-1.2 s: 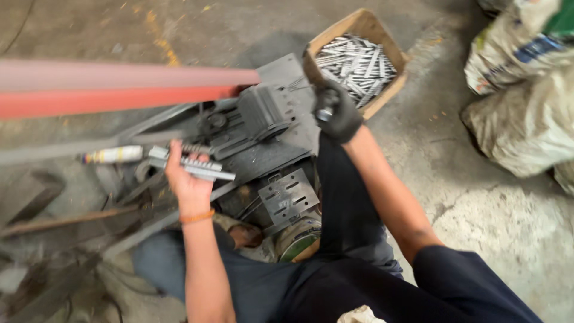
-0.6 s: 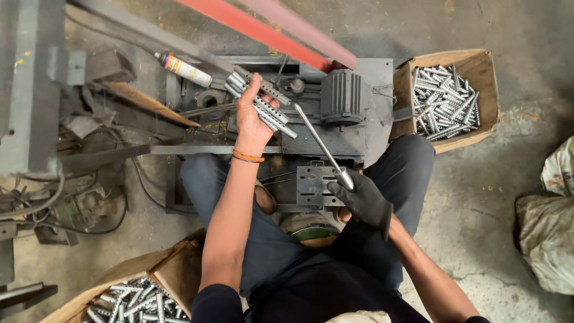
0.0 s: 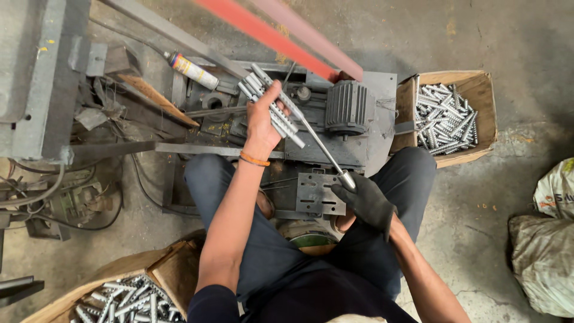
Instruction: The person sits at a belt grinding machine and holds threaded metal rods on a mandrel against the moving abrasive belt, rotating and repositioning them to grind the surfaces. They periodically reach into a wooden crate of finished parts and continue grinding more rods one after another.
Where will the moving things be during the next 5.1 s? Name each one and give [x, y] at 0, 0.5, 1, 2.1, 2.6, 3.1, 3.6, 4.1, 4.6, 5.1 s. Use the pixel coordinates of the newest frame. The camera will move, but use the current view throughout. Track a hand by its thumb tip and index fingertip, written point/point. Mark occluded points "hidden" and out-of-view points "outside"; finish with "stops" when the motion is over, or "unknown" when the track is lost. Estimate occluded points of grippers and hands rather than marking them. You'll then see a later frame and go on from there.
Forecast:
steel mandrel rod: [330, 158] [332, 101] [326, 91] [324, 82] [318, 79] [317, 66] [321, 54] [324, 45] [329, 39] [330, 42]
bunch of perforated metal tubes: [272, 111] [282, 115] [282, 108] [286, 102] [282, 106] [282, 106] [286, 106] stops
single perforated metal tube: [273, 87] [330, 69] [326, 61] [324, 55] [319, 53] [318, 41] [324, 29] [328, 17] [335, 12] [336, 16]
left hand: [280, 85]/[277, 92] [286, 86]/[286, 97] [290, 84]/[284, 92] [294, 84]/[291, 89] [290, 87]/[284, 92] [291, 88]/[284, 91] [295, 87]/[288, 90] stops
right hand: [332, 189]/[341, 191] [318, 115]/[326, 127] [309, 104]/[310, 112] [309, 101]/[306, 106] [304, 92]/[308, 107] [304, 85]/[305, 95] [308, 71]/[310, 79] [308, 60]/[309, 70] [313, 53]/[315, 60] [313, 58]/[315, 64]

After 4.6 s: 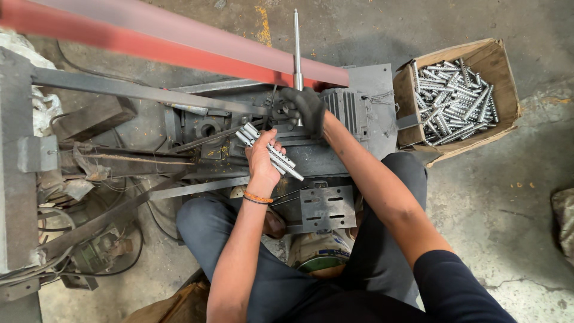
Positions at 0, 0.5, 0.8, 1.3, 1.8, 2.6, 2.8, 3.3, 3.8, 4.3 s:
steel mandrel rod: [298, 74] [301, 73] [301, 72] [299, 70] [297, 105] [291, 132] [291, 163] [320, 216] [324, 222] [315, 199]
bunch of perforated metal tubes: [268, 151] [267, 152] [266, 152] [267, 151] [263, 155] [251, 153] [255, 153] [263, 176] [248, 202] [284, 200]
single perforated metal tube: [297, 44] [301, 44] [303, 43] [300, 41] [292, 77] [274, 104] [271, 136] [265, 176] [223, 163] [294, 163]
left hand: [274, 130]/[267, 135] [272, 132]/[266, 136] [271, 132]/[264, 137] [272, 131]/[265, 136] [268, 135]/[262, 139] [263, 135]/[254, 136] [262, 154]/[252, 142] [263, 174]/[254, 166] [222, 162]/[245, 167] [291, 177]/[304, 179]
right hand: [283, 93]/[287, 100] [286, 94]/[289, 101] [287, 91]/[287, 99] [285, 92]/[285, 99] [284, 127]/[292, 138] [291, 160]/[303, 167] [293, 190]/[311, 198] [323, 242]/[338, 247] [343, 247]/[342, 255] [312, 221]/[317, 222]

